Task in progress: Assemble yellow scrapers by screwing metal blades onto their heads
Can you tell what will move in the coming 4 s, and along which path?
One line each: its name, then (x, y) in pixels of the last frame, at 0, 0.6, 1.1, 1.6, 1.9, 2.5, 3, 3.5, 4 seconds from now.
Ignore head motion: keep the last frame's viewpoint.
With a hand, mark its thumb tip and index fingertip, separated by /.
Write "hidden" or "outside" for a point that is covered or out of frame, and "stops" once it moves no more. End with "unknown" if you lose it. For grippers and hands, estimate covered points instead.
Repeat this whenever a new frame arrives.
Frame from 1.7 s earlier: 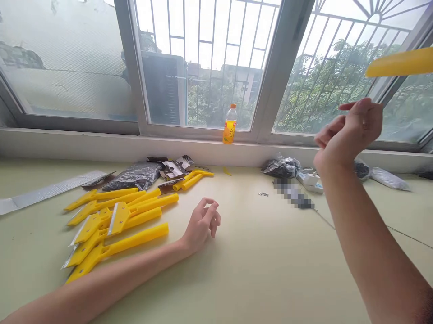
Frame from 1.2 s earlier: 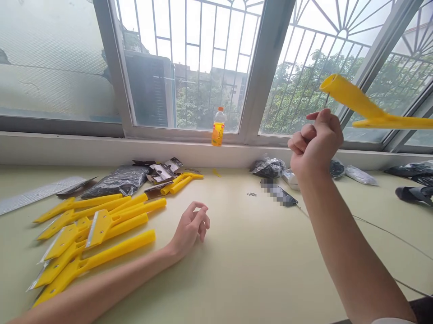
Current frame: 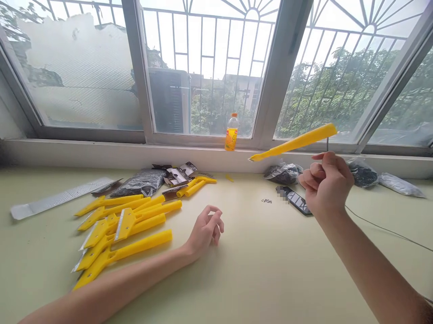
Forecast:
yellow scraper: (292, 145) (307, 163) (385, 226) (305, 175) (369, 184) (327, 238) (331, 176) (331, 215) (331, 260)
small thin screwdriver: (327, 149) (340, 176) (324, 188) (345, 192) (322, 203) (318, 207) (315, 210) hidden hidden
right hand: (323, 153)/(319, 162) (335, 183)/(327, 190) (325, 194)/(316, 200) (339, 202)/(328, 206) (320, 212)/(309, 215) (331, 201)/(327, 207) (311, 217)/(301, 210) unknown

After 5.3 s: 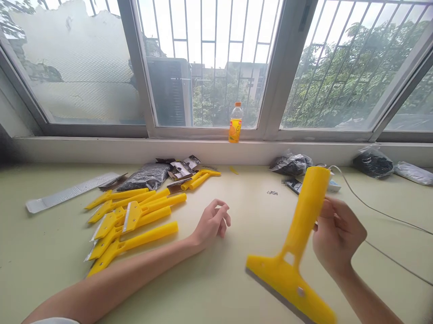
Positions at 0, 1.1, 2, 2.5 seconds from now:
small thin screwdriver: hidden hidden (294, 212) (284, 203)
left hand: (229, 205)/(227, 211) (228, 205)/(228, 211) (232, 207)/(234, 211) (240, 219)/(242, 214)

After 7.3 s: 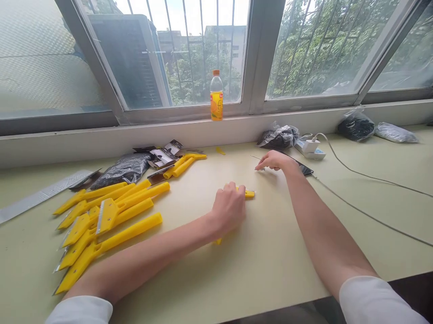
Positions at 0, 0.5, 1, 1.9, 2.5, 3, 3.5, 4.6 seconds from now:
yellow scraper: (233, 209) (229, 211) (230, 213) (227, 204) (224, 202) stops
small thin screwdriver: (260, 159) (257, 160) (256, 160) (247, 154) (238, 187) (244, 193) (245, 192) (266, 169)
left hand: (240, 201)/(240, 200) (236, 221)/(237, 218) (236, 223)/(238, 219) (236, 212)/(236, 199) (238, 206)/(231, 202) (237, 206)/(236, 198) (238, 206)/(235, 192) (220, 214)/(235, 200)
right hand: (255, 171)/(261, 168) (254, 170)/(258, 169) (252, 171)/(257, 168) (240, 162)/(248, 163) (236, 193)/(238, 195) (240, 197)/(236, 197) (241, 197)/(241, 194) (265, 172)/(263, 168)

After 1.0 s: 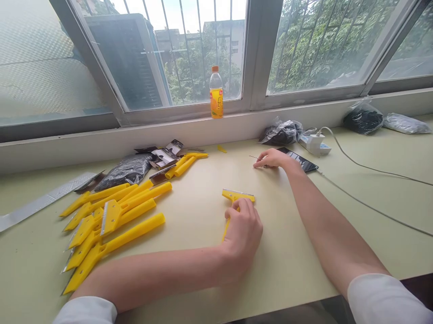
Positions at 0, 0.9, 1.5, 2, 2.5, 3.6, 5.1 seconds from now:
yellow scraper: (232, 212) (230, 203) (226, 201) (227, 201) (227, 200) (227, 200) (212, 208)
small thin screwdriver: (258, 157) (248, 151) (240, 185) (247, 191) (247, 190) (269, 166) (269, 164)
left hand: (239, 222)/(241, 217) (238, 211)/(238, 197) (240, 205)/(234, 201) (240, 205)/(238, 196) (241, 205)/(237, 190) (223, 212)/(238, 198) (222, 188)/(220, 183)
right hand: (254, 168)/(259, 165) (241, 160)/(250, 160) (239, 191)/(240, 194) (242, 196)/(238, 195) (244, 195)/(243, 193) (268, 169)/(266, 165) (270, 168)/(268, 171)

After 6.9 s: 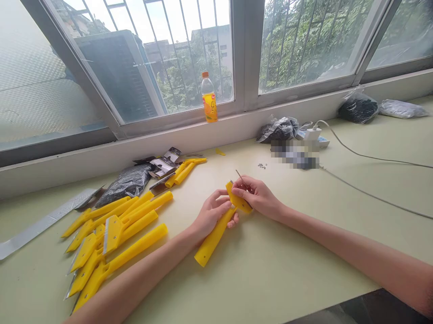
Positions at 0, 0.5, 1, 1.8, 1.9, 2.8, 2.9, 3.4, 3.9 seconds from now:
yellow scraper: (221, 224) (221, 224) (221, 225) (218, 216) (217, 215) (219, 217) (218, 216) (215, 215) (215, 213)
small thin screwdriver: (242, 179) (240, 180) (240, 180) (240, 181) (240, 182) (239, 186) (237, 184) (220, 175) (223, 172)
left hand: (235, 202)/(235, 198) (235, 201)/(234, 197) (236, 202)/(236, 198) (224, 194)/(221, 190) (223, 193)/(219, 189) (225, 193)/(223, 190) (225, 193)/(223, 190) (221, 192)/(215, 190) (220, 191)/(214, 188)
right hand: (234, 189)/(235, 193) (233, 189)/(237, 191) (234, 190)/(233, 185) (244, 183)/(235, 180) (243, 184)/(236, 183) (245, 191)/(235, 189) (245, 187)/(235, 188) (222, 172)/(228, 173) (225, 167)/(230, 170)

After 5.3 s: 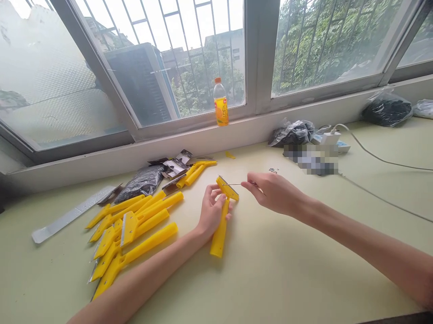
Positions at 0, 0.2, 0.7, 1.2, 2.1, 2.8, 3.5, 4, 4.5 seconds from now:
right hand: (246, 183)/(257, 191) (244, 186)/(254, 192) (242, 187)/(256, 196) (245, 180)/(255, 189) (246, 183)/(252, 191) (248, 182)/(243, 177) (247, 184)/(251, 188) (247, 183)/(253, 190) (247, 182)/(251, 192)

